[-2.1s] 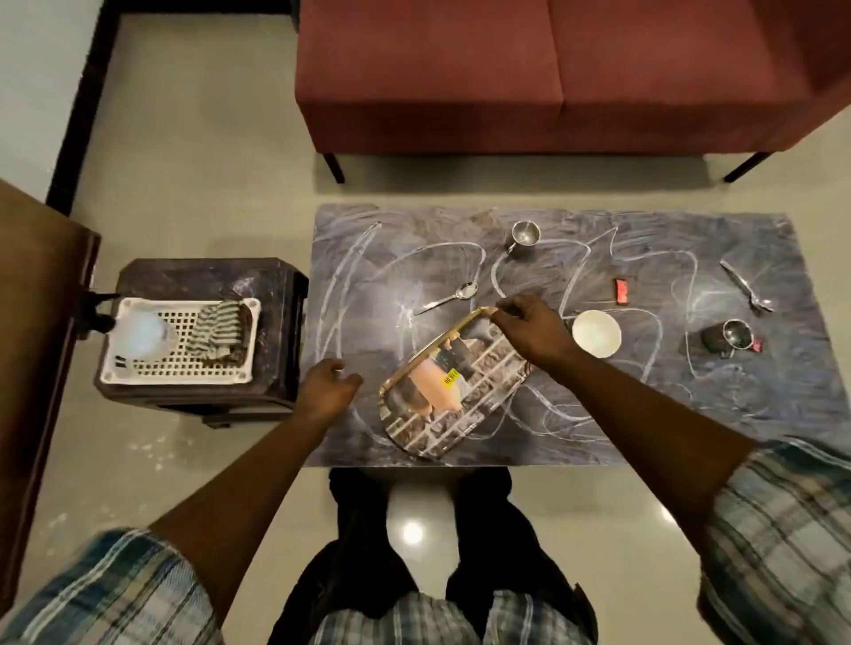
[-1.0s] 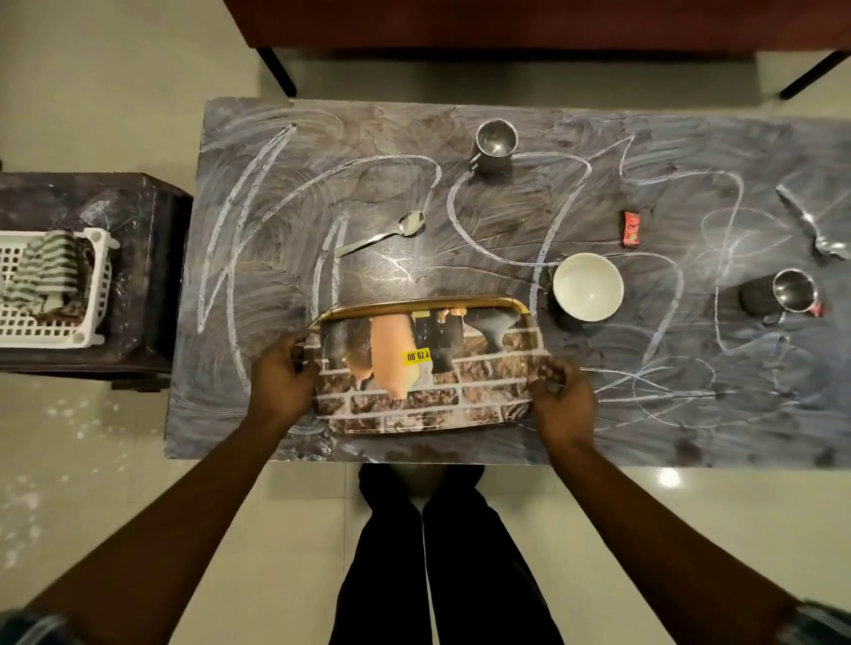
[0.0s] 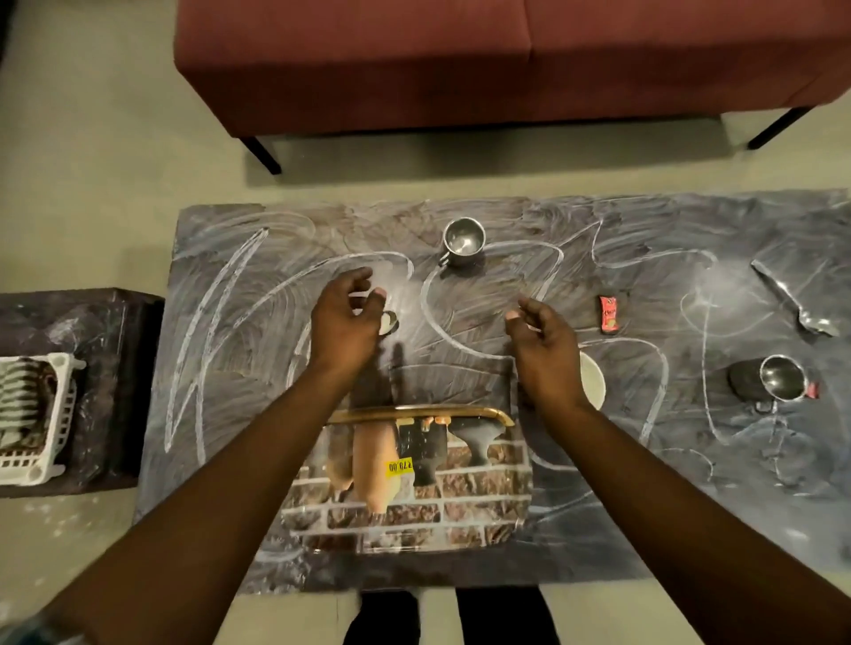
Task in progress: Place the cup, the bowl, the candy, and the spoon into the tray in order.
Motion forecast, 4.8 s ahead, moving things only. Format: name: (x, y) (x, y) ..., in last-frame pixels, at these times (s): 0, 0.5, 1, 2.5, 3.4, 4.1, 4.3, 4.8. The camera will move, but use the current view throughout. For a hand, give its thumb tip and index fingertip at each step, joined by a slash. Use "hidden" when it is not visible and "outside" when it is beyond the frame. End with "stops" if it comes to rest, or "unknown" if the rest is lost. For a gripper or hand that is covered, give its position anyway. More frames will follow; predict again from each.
small steel cup: (463, 241) (464, 241) (391, 344) (330, 447) stops
small steel cup: (771, 380) (771, 380) (771, 380) (771, 380) (776, 379) (409, 442) (392, 439) (390, 440)
left hand: (382, 288)/(378, 271) (447, 246)/(455, 236) (368, 372)/(374, 352) (523, 435)/(527, 408) (763, 387)/(756, 363) (387, 459)/(385, 444) (373, 454)/(378, 446) (371, 455)/(380, 455)
right hand: (506, 310)/(513, 295) (476, 247)/(478, 234) (406, 358)/(408, 337) (616, 446)/(602, 440) (802, 388)/(781, 373) (430, 450)/(421, 438) (411, 441)/(406, 429) (413, 441)/(404, 428)

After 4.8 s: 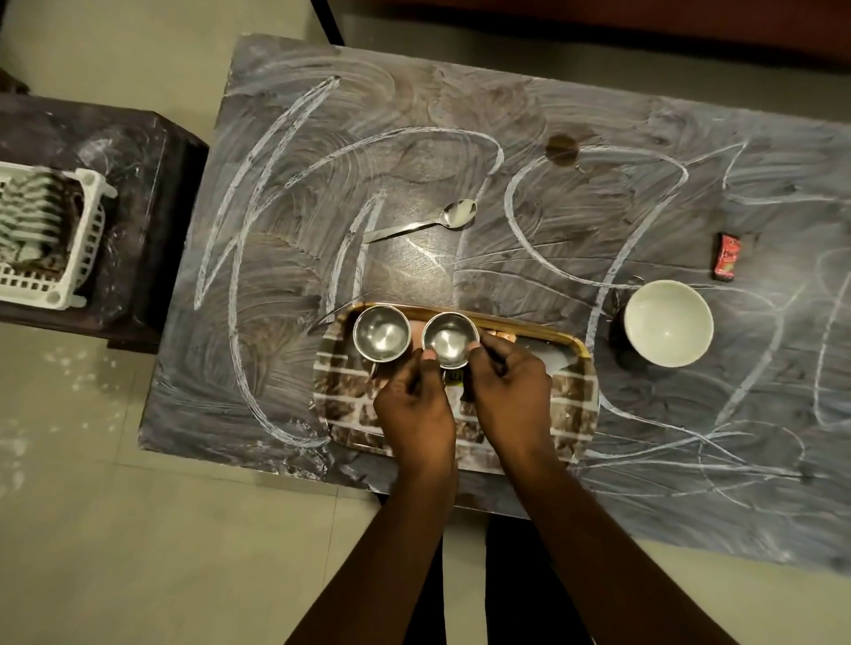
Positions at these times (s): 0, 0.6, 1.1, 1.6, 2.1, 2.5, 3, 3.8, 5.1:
white bowl: (668, 323) (668, 323) (661, 321) (470, 421) (403, 416) stops
red wrapped candy: (726, 257) (726, 257) (726, 257) (726, 257) (726, 257) (726, 257) (726, 257) (722, 255) (505, 356)
left hand: (427, 352)/(440, 352) (576, 353)/(571, 319) (629, 323)/(638, 301) (417, 408)/(429, 388) (362, 401)/(373, 386) (359, 406)/(359, 382) (639, 316)/(649, 288) (709, 275)/(720, 250) (505, 386)/(493, 390)
right hand: (478, 345)/(468, 331) (694, 351)/(706, 334) (701, 332)/(688, 315) (508, 420)/(507, 414) (444, 417)/(440, 403) (444, 414)/(451, 399) (765, 374)/(762, 369) (726, 264)/(722, 267) (526, 346)/(526, 358)

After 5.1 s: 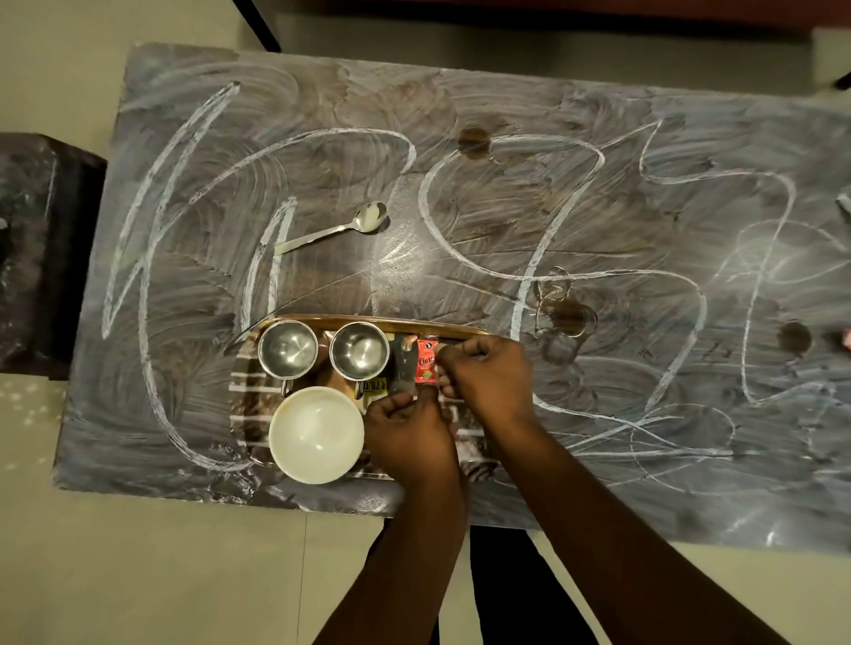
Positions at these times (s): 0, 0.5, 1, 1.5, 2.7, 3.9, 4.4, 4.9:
red wrapped candy: (847, 340) (847, 340) (850, 345) (813, 321) (465, 366) stops
steel spoon: (336, 229) (336, 229) (336, 229) (336, 229) (336, 229) (325, 236) (391, 272) (445, 414)
left hand: (430, 391)/(417, 397) (688, 362)/(671, 335) (843, 342)/(829, 319) (797, 336)/(792, 325) (463, 390)/(460, 396) (264, 245)/(262, 236) (338, 273)/(329, 270) (426, 409)/(427, 409)
right hand: (444, 349)/(445, 361) (787, 374)/(781, 380) outside (838, 337)/(828, 336) (480, 347)/(485, 349) (376, 215)/(374, 216) (466, 284)/(463, 281) (506, 427)/(502, 419)

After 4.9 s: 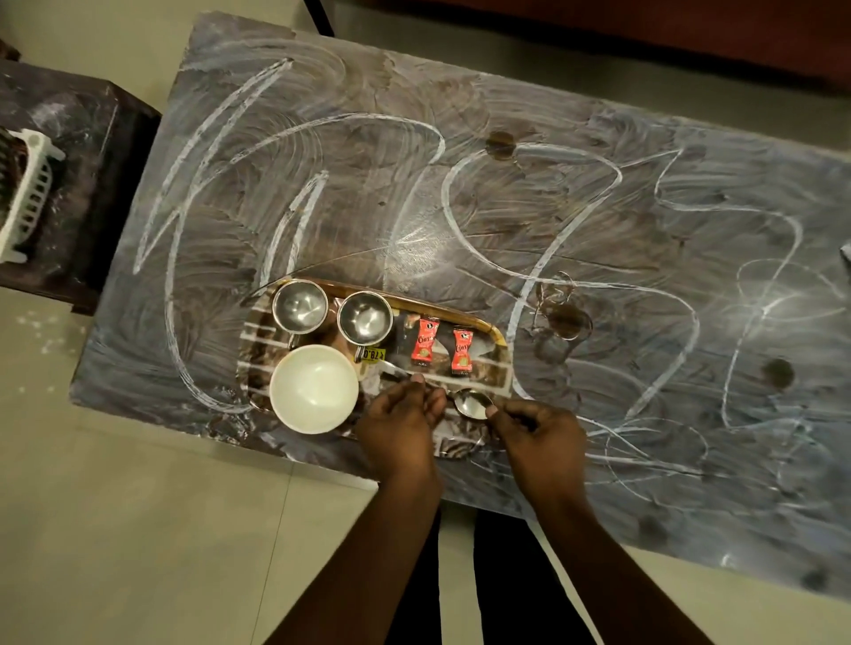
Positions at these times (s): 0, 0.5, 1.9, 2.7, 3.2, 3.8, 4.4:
steel spoon: (846, 251) (846, 251) (846, 251) (683, 310) (444, 418) (422, 411) (270, 160)
left hand: (418, 384)/(420, 385) (412, 384)/(414, 391) (847, 301)/(837, 290) (724, 303)/(735, 308) (423, 419)/(431, 425) (402, 417)/(409, 424) (334, 425)/(342, 439)
right hand: (491, 411)/(488, 404) (489, 392)/(483, 389) outside (780, 357)/(783, 354) (496, 445)/(500, 445) (478, 427)/(476, 418) (502, 411)/(506, 409)

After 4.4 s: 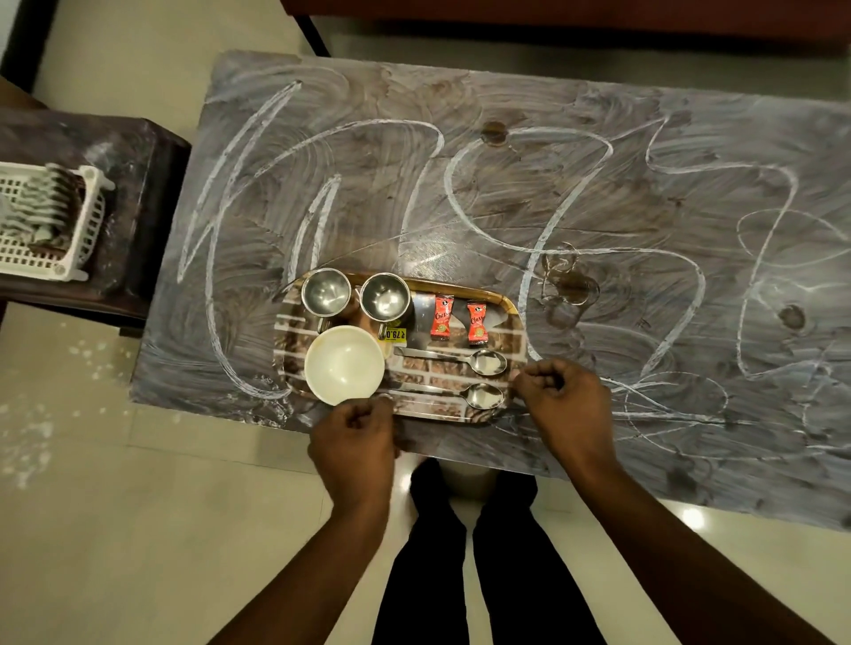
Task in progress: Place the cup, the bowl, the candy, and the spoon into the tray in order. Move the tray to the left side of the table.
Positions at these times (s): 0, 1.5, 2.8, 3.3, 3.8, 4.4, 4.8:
brick-patterned tray: (400, 347) (303, 222) (253, 218) stops
checkered cloth: (40, 205) (40, 205) (40, 205) (40, 205) (34, 208) outside (123, 237)
left hand: (366, 394)/(374, 405) (174, 278)/(175, 274) (220, 325)/(217, 325) outside outside outside outside
right hand: (519, 372)/(524, 370) (406, 151)/(401, 143) (264, 110)/(260, 104) (118, 155)/(94, 132) (58, 207)/outside outside (91, 223)/(121, 213)

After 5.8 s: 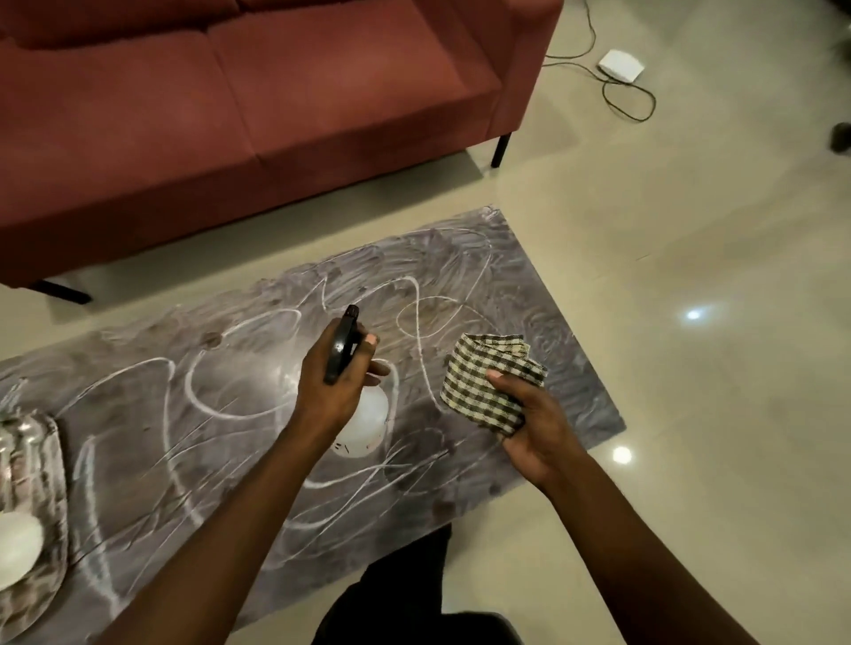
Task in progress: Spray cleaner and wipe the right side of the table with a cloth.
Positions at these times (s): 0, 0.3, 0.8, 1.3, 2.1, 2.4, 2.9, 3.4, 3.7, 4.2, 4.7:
spray bottle with black nozzle: (356, 396) (449, 332) (494, 308) (496, 305) (482, 316) (487, 337) (514, 373) (515, 376) (512, 377) (509, 388) (552, 423)
checkered cloth: (489, 380) (545, 321) (575, 265) (505, 206) (465, 248) (467, 263) (497, 234) (507, 267) (528, 296) (514, 299) (535, 298)
left hand: (378, 329)/(376, 329) (468, 277)/(470, 280) (499, 261)/(504, 272) (498, 258)/(504, 264) (484, 274)/(488, 281) (490, 294)/(495, 303) (523, 324)/(520, 343) (525, 327)/(521, 344) (527, 327)/(521, 343) (524, 338)/(520, 351) (569, 386)/(562, 412)
right hand: (492, 376)/(487, 359) (542, 312)/(543, 302) (570, 260)/(574, 245) (512, 221)/(507, 192) (479, 264)/(457, 238) (486, 272)/(465, 251) (502, 244)/(492, 238) (518, 288)/(499, 267) (543, 312)/(521, 290) (532, 307)/(509, 288) (543, 315)/(526, 292)

